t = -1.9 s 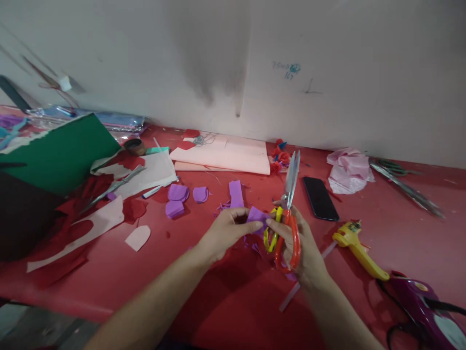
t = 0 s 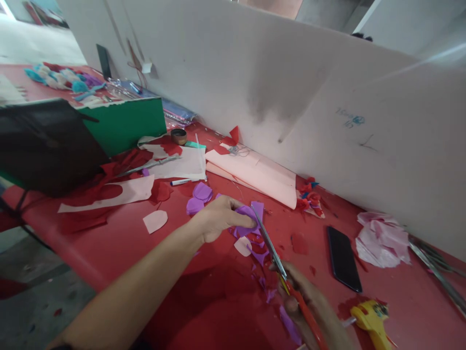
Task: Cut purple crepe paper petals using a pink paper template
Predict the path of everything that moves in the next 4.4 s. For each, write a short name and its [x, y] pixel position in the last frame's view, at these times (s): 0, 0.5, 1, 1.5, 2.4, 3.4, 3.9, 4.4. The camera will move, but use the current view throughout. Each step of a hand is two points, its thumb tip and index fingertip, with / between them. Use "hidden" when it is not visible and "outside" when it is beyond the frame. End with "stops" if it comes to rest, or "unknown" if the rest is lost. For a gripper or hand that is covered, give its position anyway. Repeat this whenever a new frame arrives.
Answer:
scissors with red and yellow handles: [282, 272] [285, 272] [290, 252] [295, 246] [295, 246] [295, 246] [291, 251] hidden
purple crepe petal stack: [245, 221] [246, 221] [249, 221] [270, 237] [278, 248] [278, 254] hidden hidden
left hand: [254, 227]/[257, 224] [257, 228]/[258, 225] [262, 232]/[271, 228] [276, 234]/[274, 229] [274, 235]/[268, 235] [274, 242]/[270, 239] [217, 193]/[219, 183] [226, 203]/[225, 195]
right hand: [282, 293]/[267, 270] [282, 285]/[273, 269] [288, 262]/[290, 251] [285, 256]/[281, 250] [295, 260]/[296, 260] [294, 254]/[289, 251] [295, 266]/[293, 265] unknown

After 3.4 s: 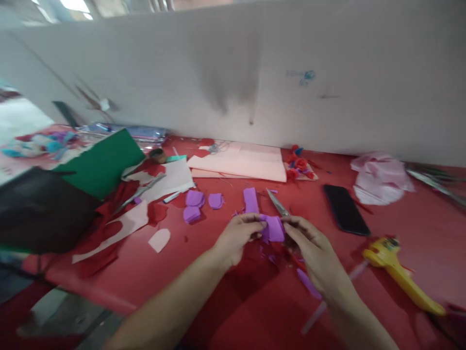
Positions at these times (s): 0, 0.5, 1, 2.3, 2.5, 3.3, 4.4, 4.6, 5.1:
scissors with red and yellow handles: [285, 215] [292, 222] hidden [290, 221] stops
small pink petal template: [246, 233] [246, 233] [246, 233] [246, 233] [246, 233] [246, 233] [246, 233] [244, 228] [262, 218]
folded purple crepe paper strip: [250, 200] [250, 200] [250, 200] [250, 200] [253, 203] [221, 191] [213, 193] [220, 198] [235, 205]
left hand: [266, 220]/[263, 219] [208, 195]/[207, 185] [220, 201]/[217, 193] [252, 202]/[245, 201] [254, 206]/[251, 201] [225, 190]/[225, 194] [222, 190]/[221, 190] [230, 195]/[227, 199] [244, 201]/[239, 204]
right hand: [286, 224]/[284, 223] [298, 233]/[298, 233] unknown

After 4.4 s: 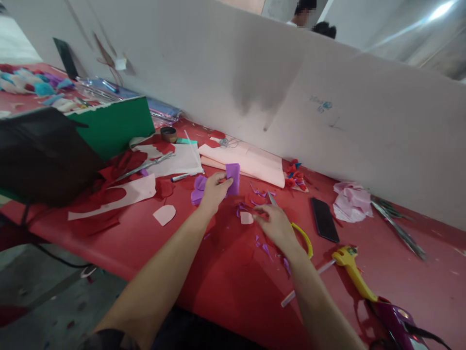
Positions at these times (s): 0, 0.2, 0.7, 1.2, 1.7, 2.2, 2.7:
small pink petal template: [247, 218] [245, 217] [268, 210] [264, 210] [262, 212] [261, 220] [255, 212]
folded purple crepe paper strip: [232, 180] [239, 186] [249, 194] [260, 194] [262, 194] [263, 199] [250, 190]
left hand: [236, 180]/[234, 180] [244, 185]/[238, 189] [255, 193]/[248, 196] [265, 200]/[258, 200] [260, 201]/[255, 199] [262, 202]/[262, 199] [252, 191]/[245, 192]
right hand: [256, 213]/[253, 209] [247, 220]/[246, 217] [270, 211]/[267, 212] [265, 212]/[267, 215] [270, 219]/[266, 219] [269, 229]/[267, 223] [269, 214]/[266, 211]

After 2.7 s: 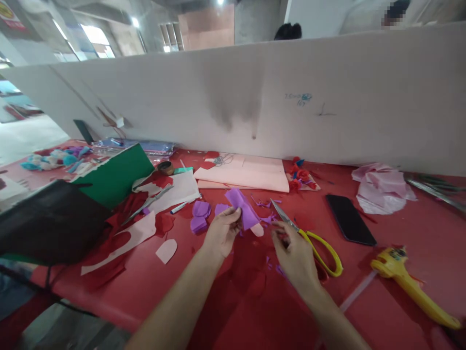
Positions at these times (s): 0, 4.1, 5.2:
scissors with red and yellow handles: [298, 230] [271, 248] [269, 249]
folded purple crepe paper strip: [242, 208] [231, 197] [244, 203]
left hand: [245, 209]/[239, 211] [237, 203]/[235, 206] [239, 209]/[236, 213]
right hand: [272, 231]/[269, 226] [272, 259]/[267, 247] [277, 269]/[267, 247]

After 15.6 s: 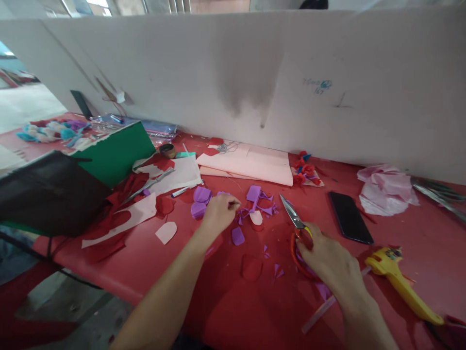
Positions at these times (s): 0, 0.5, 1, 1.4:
folded purple crepe paper strip: [254, 194] [257, 195] [255, 178] [262, 189]
left hand: [237, 206]/[243, 209] [251, 196]/[253, 198] [258, 182]/[256, 179] [273, 193]/[267, 191]
right hand: [300, 238]/[302, 229] [275, 230]/[274, 225] [275, 217]/[271, 215] [287, 208]/[281, 202]

